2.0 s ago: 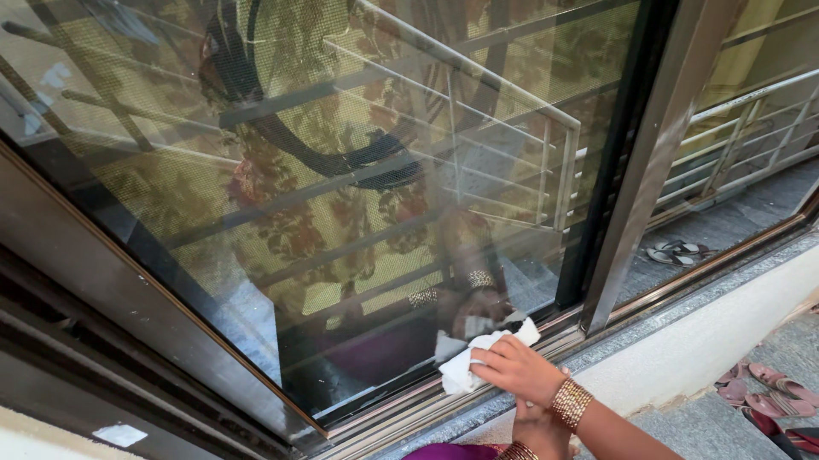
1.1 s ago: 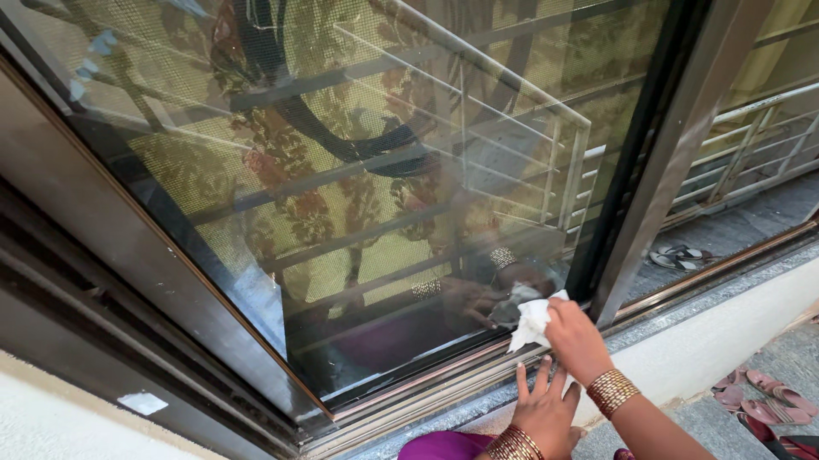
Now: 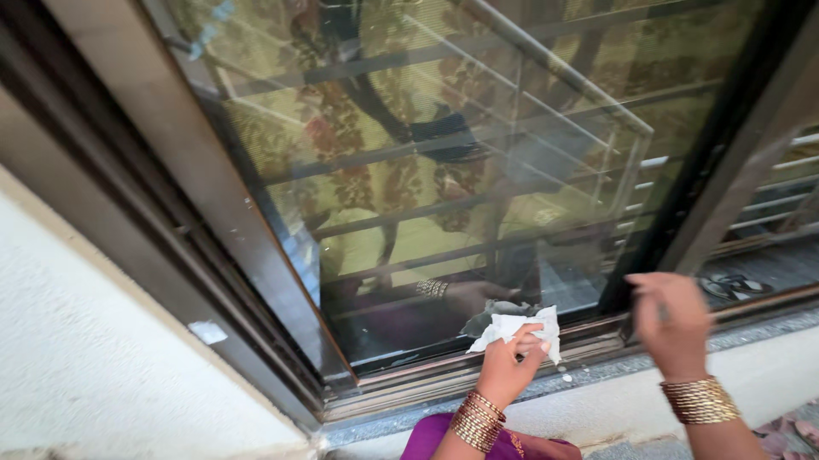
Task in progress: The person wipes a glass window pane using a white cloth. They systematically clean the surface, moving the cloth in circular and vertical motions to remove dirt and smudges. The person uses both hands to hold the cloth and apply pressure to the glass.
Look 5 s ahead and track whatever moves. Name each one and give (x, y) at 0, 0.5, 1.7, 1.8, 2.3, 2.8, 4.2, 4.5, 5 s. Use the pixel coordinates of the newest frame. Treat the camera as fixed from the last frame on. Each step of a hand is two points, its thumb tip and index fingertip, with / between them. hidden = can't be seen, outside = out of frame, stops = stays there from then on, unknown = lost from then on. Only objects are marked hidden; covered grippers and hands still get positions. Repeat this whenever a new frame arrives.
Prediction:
white cloth: (518, 330) (446, 353) (358, 378) (359, 379) (340, 362) (314, 306) (375, 244) (395, 242) (464, 295)
left hand: (546, 347)/(541, 330) (459, 348)/(464, 350) (383, 381)/(366, 370) (385, 386)/(370, 376) (366, 365)/(336, 347) (348, 310)/(306, 288) (373, 245)/(412, 212) (414, 240)/(423, 202) (479, 301)/(496, 273)
right hand: (648, 291)/(637, 280) (651, 292)/(697, 291) (656, 289)/(671, 294) (655, 287)/(671, 294) (653, 291)/(672, 306) (648, 289)/(685, 293) (650, 281)/(723, 257) stops

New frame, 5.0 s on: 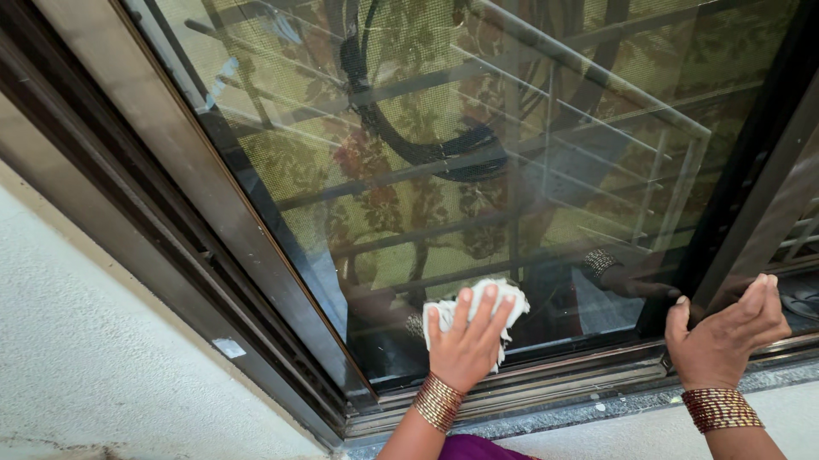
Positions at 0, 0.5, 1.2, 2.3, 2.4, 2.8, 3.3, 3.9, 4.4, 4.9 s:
white cloth: (476, 317) (510, 343) (391, 360) (348, 270) (356, 289) (352, 315) (306, 241) (208, 87) outside outside
left hand: (493, 324)/(509, 296) (521, 363)/(545, 338) (402, 361)/(374, 343) (362, 274)/(321, 243) (369, 289)/(330, 262) (363, 314)/(330, 288) (316, 235)/(261, 193) (220, 81)/outside outside outside

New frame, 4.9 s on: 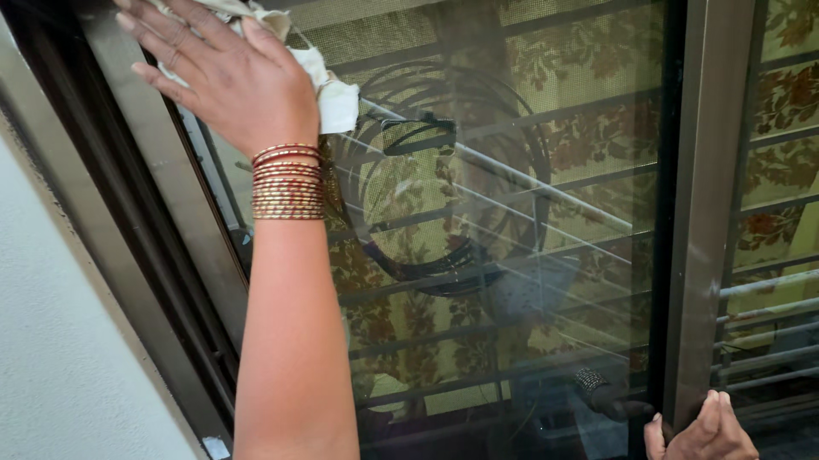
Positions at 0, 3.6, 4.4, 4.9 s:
white cloth: (282, 54) (319, 122) (234, 165) (269, 236)
left hand: (243, 15)/outside (301, 73)/(283, 39) (241, 147)/(182, 95) (281, 228)/(227, 183)

